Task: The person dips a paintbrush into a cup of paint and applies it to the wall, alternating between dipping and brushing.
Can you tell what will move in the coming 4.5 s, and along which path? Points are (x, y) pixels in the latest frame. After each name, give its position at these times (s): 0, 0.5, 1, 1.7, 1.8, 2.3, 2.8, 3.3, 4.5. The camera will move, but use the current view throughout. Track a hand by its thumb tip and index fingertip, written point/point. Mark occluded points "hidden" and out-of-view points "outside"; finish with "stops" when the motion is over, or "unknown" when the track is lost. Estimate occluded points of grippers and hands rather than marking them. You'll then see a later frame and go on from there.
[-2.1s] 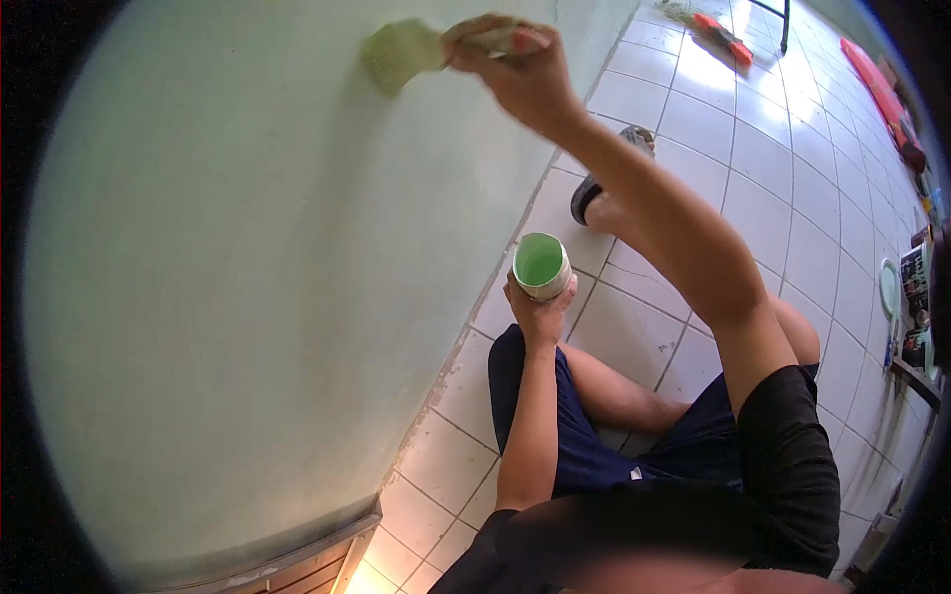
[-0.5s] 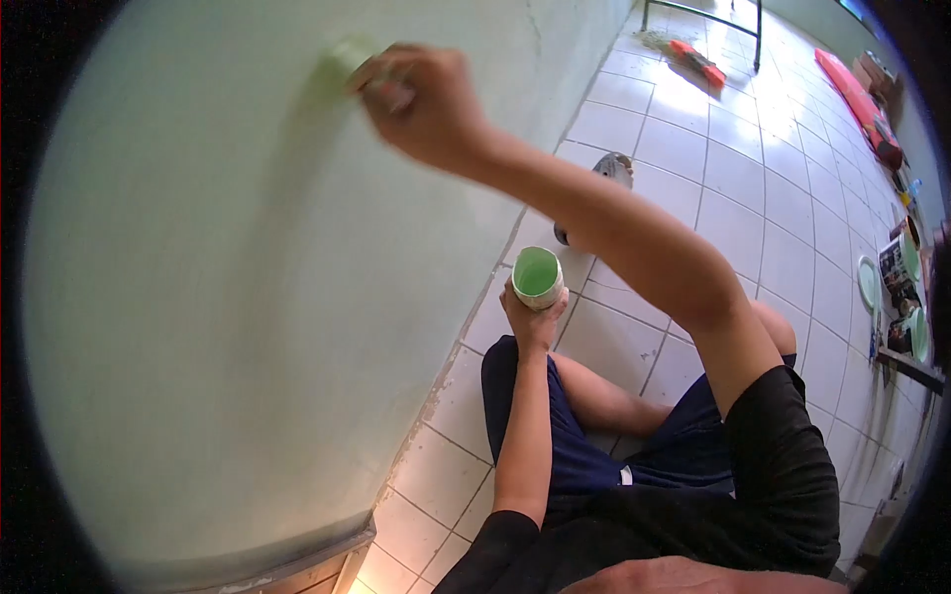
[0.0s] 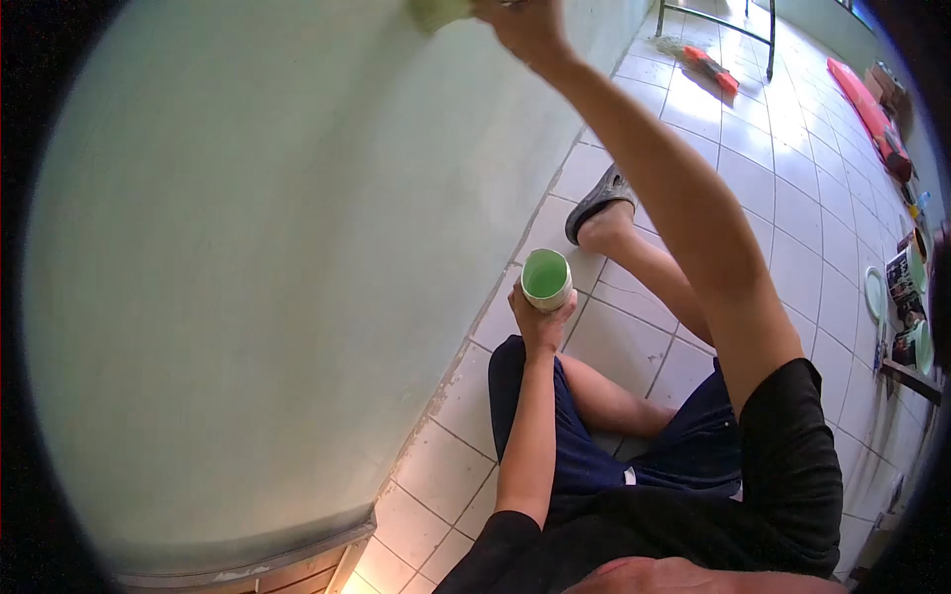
paint-covered brush with orange-tipped handle: (464, 6) (341, 167) (542, 31) (551, 114) (554, 106) (514, 144) (494, 135) (560, 58) (588, 205)
right hand: outside (367, 196)/(343, 202) (538, 34)/(532, 31) (552, 119)/(551, 111) (554, 110)/(552, 101) (527, 155)/(523, 144) (496, 152)/(492, 145) (557, 63)/(556, 53) (601, 201)/(596, 199)

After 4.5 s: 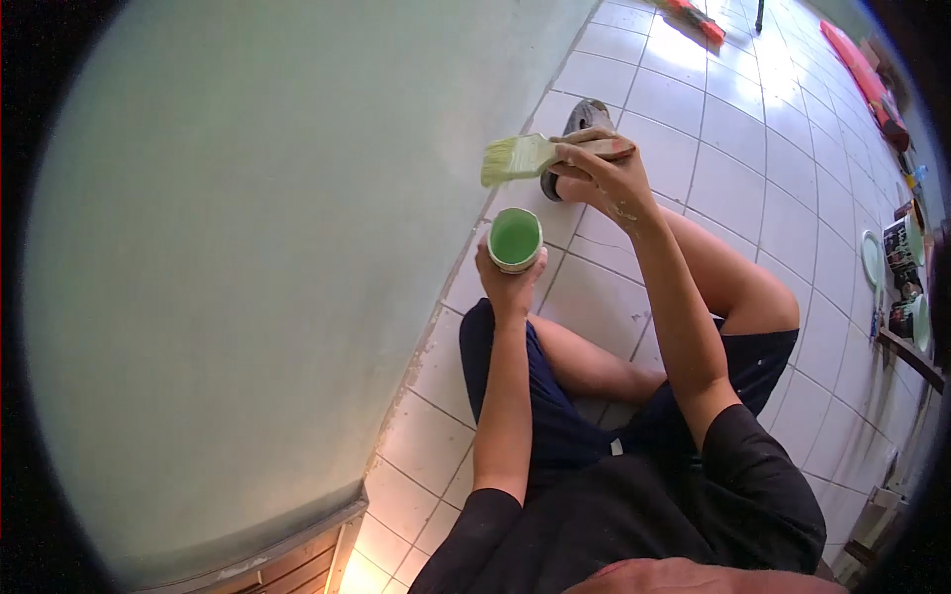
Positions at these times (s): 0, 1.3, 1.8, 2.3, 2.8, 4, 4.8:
paint-covered brush with orange-tipped handle: (551, 153) (593, 187) (567, 198) (597, 175) (583, 192) (539, 233) (530, 247)
right hand: (566, 148)/(561, 146) (615, 190)/(611, 178) (592, 200)/(589, 192) (618, 171)/(617, 162) (600, 169)/(598, 164) (533, 220)/(564, 215) (533, 251)/(534, 236)

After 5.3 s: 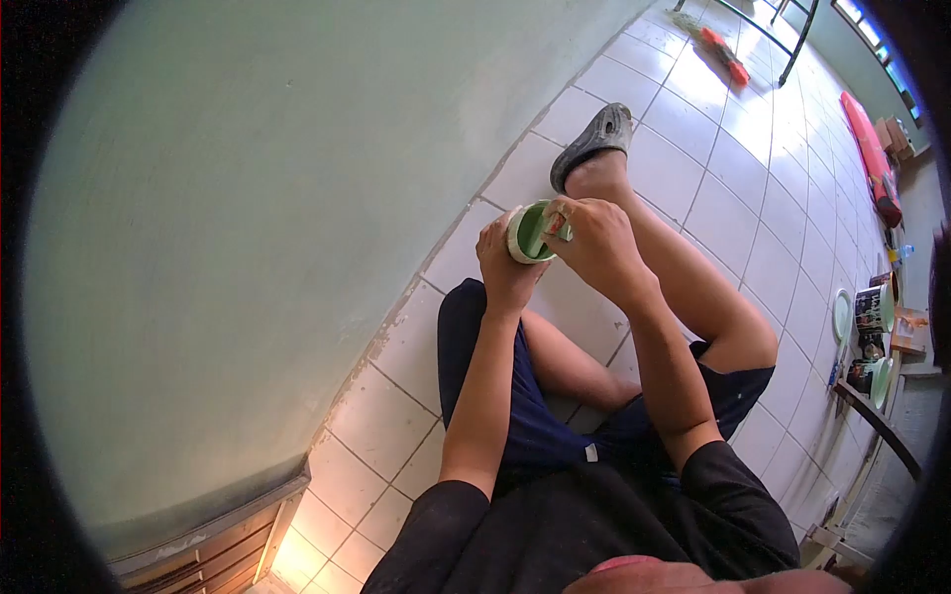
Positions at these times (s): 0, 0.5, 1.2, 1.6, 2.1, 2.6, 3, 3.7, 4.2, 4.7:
left hand: (553, 253)/(521, 212) (552, 250)/(516, 210) (549, 248)/(513, 207) (551, 251)/(517, 210) (553, 257)/(523, 211) (553, 264)/(525, 216) (557, 264)/(529, 220) (565, 265)/(539, 218) (563, 261)/(536, 218) (558, 259)/(528, 217)
right hand: (554, 233)/(561, 220) (548, 245)/(555, 230) (543, 236)/(547, 223) (554, 249)/(558, 230) (564, 233)/(570, 213) (560, 226)/(570, 211) (558, 229)/(567, 214) (569, 223)/(585, 221) (575, 226)/(580, 217) (583, 221)/(584, 207)

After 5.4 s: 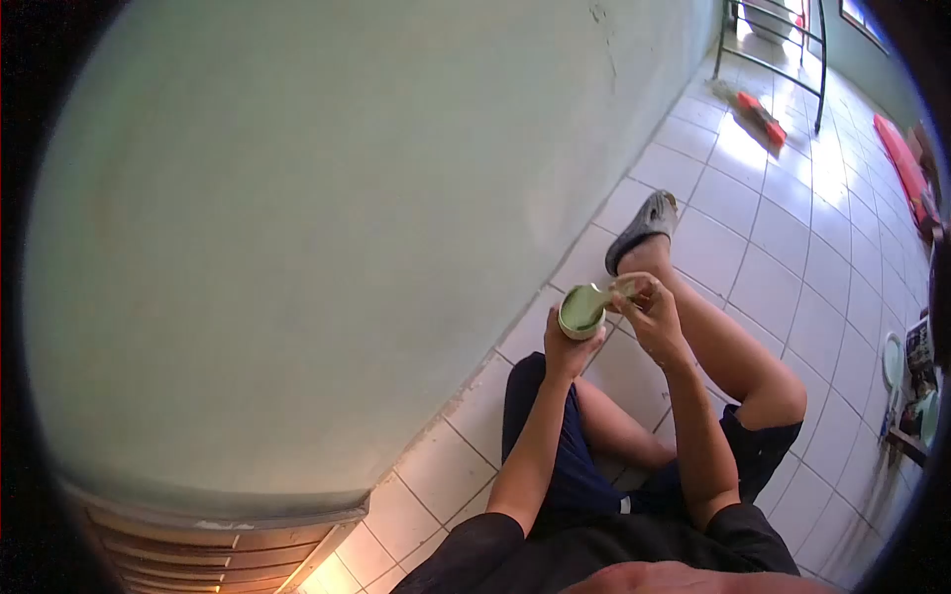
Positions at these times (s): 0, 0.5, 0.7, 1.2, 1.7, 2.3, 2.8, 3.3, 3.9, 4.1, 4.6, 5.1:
paint-covered brush with orange-tipped handle: (603, 298) (606, 317) (594, 331) (587, 337) (604, 332) (603, 350) (616, 338) (638, 324) (637, 309) (627, 305) (608, 276) (568, 12)
plastic cup of green paint: (582, 313) (583, 332) (572, 345) (570, 353) (575, 352) (583, 358) (581, 364) (593, 375) (590, 372) (591, 365) (571, 346) (515, 317)
left hand: (602, 330)/(575, 301) (605, 355)/(572, 318) (598, 367)/(561, 330) (595, 376)/(554, 340) (595, 383)/(561, 347) (608, 388)/(581, 344) (594, 392)/(570, 345) (608, 403)/(587, 350) (607, 402)/(583, 348) (610, 398)/(580, 344) (599, 383)/(554, 331) (556, 346)/(506, 305)
right hand: (614, 297)/(618, 286) (607, 321)/(616, 304) (600, 334)/(607, 318) (602, 334)/(609, 314) (620, 320)/(632, 301) (609, 362)/(628, 350) (619, 340)/(638, 327) (656, 284)/(661, 276) (665, 269)/(662, 268) (656, 271)/(646, 279) (634, 273)/(616, 265) (562, 10)/(563, 9)

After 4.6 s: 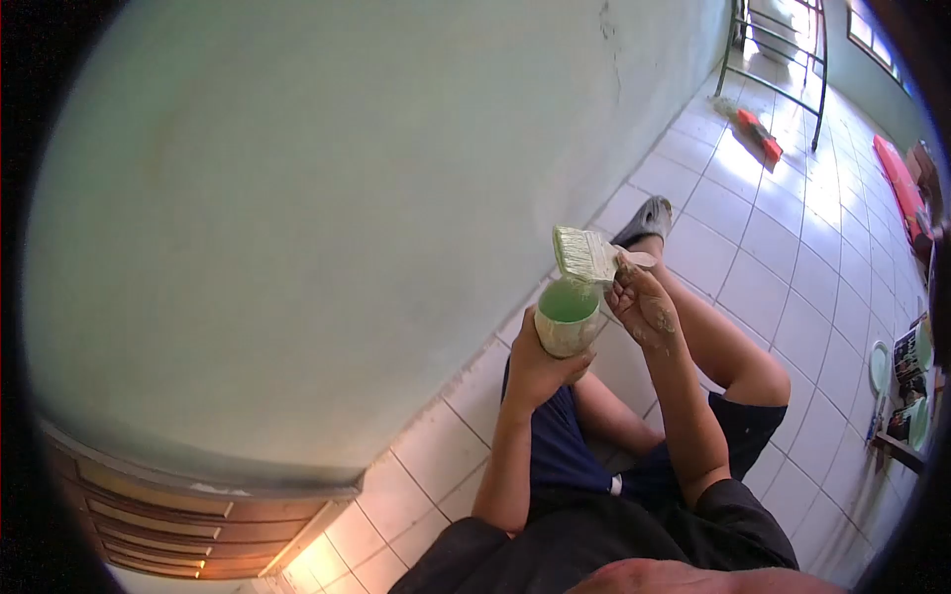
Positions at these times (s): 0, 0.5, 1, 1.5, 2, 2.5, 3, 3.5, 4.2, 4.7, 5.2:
paint-covered brush with orange-tipped handle: (603, 258) (580, 33) (470, 76) (593, 14) (481, 30) outside (468, 31) (626, 9) (620, 16) (567, 57) (639, 59)
plastic cup of green paint: (569, 318) (522, 287) (513, 296) (499, 297) (516, 296) (507, 300) (520, 299) (522, 297) (535, 300) stops
left hand: (593, 351)/(554, 305) (557, 313)/(514, 277) (546, 320)/(506, 282) (532, 323)/(491, 284) (548, 324)/(510, 282) (540, 326)/(500, 286) (548, 327)/(514, 286) (551, 322)/(516, 285) (563, 324)/(529, 288) stops
right hand: (626, 256)/(610, 250) (575, 32)/(577, 31) (470, 82)/(472, 77) (591, 12)/(592, 7) (486, 36)/(484, 31) outside (472, 38)/(470, 33) (619, 4)/(618, 2) (612, 9)/(611, 8) (573, 63)/(571, 62) (631, 55)/(632, 51)

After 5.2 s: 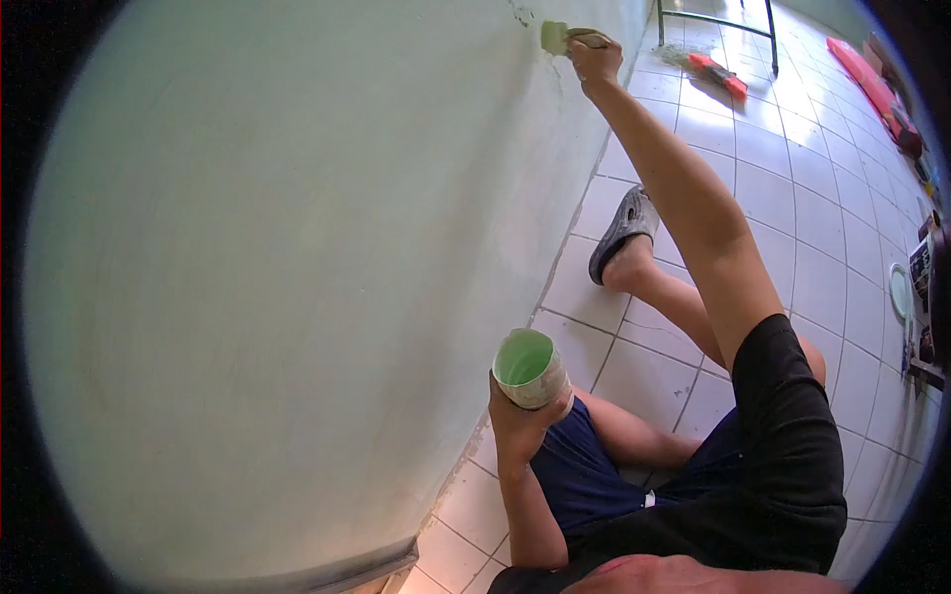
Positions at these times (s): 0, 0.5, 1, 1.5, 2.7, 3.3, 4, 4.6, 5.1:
paint-covered brush with orange-tipped handle: (571, 40) (504, 105) (518, 14) (345, 180) (176, 253) (126, 513) outside (150, 428) (119, 511)
plastic cup of green paint: (530, 370) (543, 366) (534, 371) (553, 368) (467, 488) (435, 515) (430, 536) (426, 526) (417, 532)
left hand: (568, 392)/(521, 356) (579, 389)/(535, 357) (570, 395)/(528, 361) (588, 396)/(543, 355) (508, 509)/(450, 475) (476, 532)/(424, 506) (461, 540)/(410, 515) (464, 542)/(415, 516) (454, 548)/(409, 523)
right hand: (560, 38)/(559, 33) (514, 119)/(508, 111) (523, 0)/(521, 4) (355, 203)/(345, 204) (177, 256)/(175, 250) (120, 513)/(122, 508) outside (154, 438)/(152, 428) (101, 500)/(114, 501)

